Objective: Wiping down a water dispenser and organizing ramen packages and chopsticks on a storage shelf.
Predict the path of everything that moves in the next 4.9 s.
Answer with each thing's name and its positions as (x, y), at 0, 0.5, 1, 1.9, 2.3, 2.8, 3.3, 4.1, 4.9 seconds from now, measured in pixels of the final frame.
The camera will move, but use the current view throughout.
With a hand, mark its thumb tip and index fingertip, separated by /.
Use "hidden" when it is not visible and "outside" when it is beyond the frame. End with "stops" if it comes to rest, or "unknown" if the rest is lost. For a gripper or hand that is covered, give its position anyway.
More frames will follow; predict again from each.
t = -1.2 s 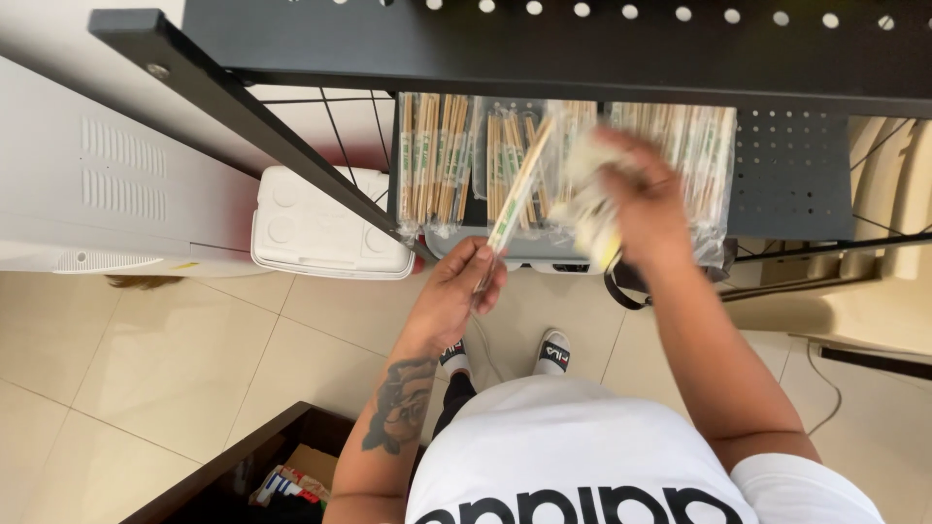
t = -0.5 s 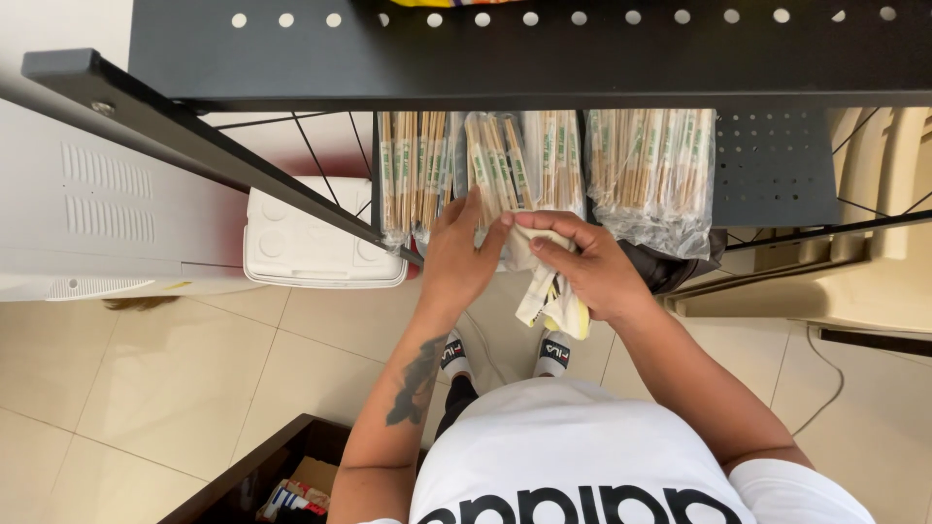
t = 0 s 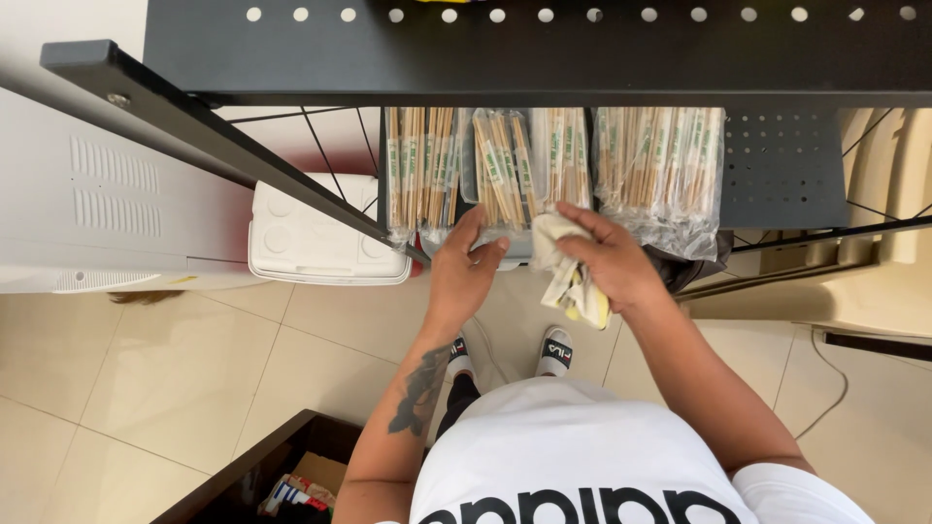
white and yellow cloth: (568, 271) (556, 274) (538, 266) (489, 269) (570, 230) (544, 287) (538, 290) (540, 281) (535, 279)
wrapped chopstick pair with green print: hidden hidden (430, 159) (529, 175) (534, 196) (467, 170) (479, 169) (479, 169) hidden
single wooden chopstick: hidden (444, 179) (444, 179) (444, 179) (444, 179) (444, 179) (444, 179) (453, 177) (469, 180)
left hand: (507, 241)/(481, 210) (455, 231)/(443, 210) (450, 212)/(437, 206) (469, 265)/(487, 262) (492, 270)/(509, 261) (469, 203)/(466, 199) (484, 207)/(462, 191) (485, 228)/(470, 208) (465, 219)/(450, 201)
right hand: (557, 251)/(559, 206) (551, 252)/(545, 209) (532, 240)/(526, 199) (497, 269)/(466, 246) (569, 195)/(592, 150) (537, 264)/(534, 224) (532, 267)/(529, 229) (535, 256)/(532, 218) (530, 253)/(528, 218)

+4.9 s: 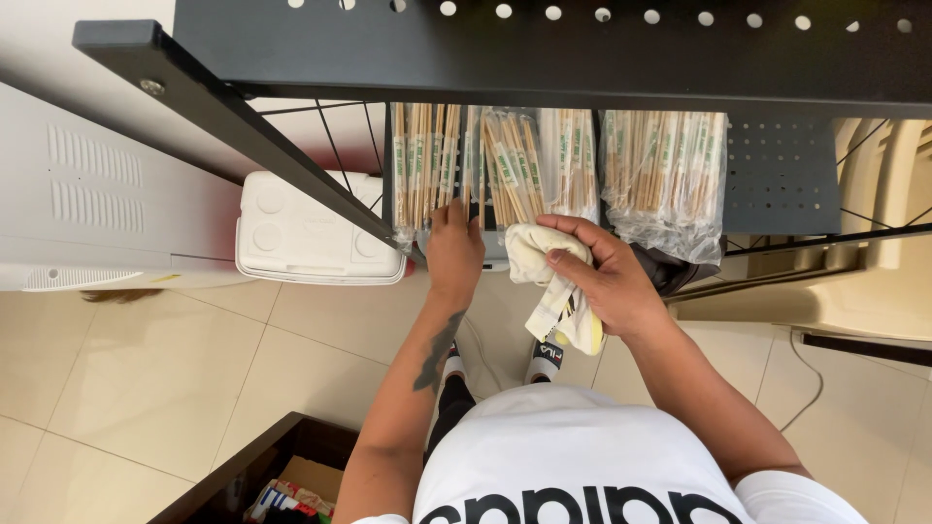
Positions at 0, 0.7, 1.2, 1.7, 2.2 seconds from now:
white and yellow cloth: (553, 282) (560, 278) (654, 154) (548, 299) (557, 300)
wrapped wooden chopstick pair: (449, 157) (463, 164) (555, 222) (502, 178) (504, 181)
left hand: (472, 220)/(458, 202) (432, 237)/(435, 226) (491, 308)/(504, 288) (482, 256)/(486, 244) (517, 239)/(487, 205)
right hand: (549, 256)/(546, 221) (559, 257)/(555, 213) (669, 128)/(693, 93) (537, 282)/(533, 236) (549, 281)/(536, 242)

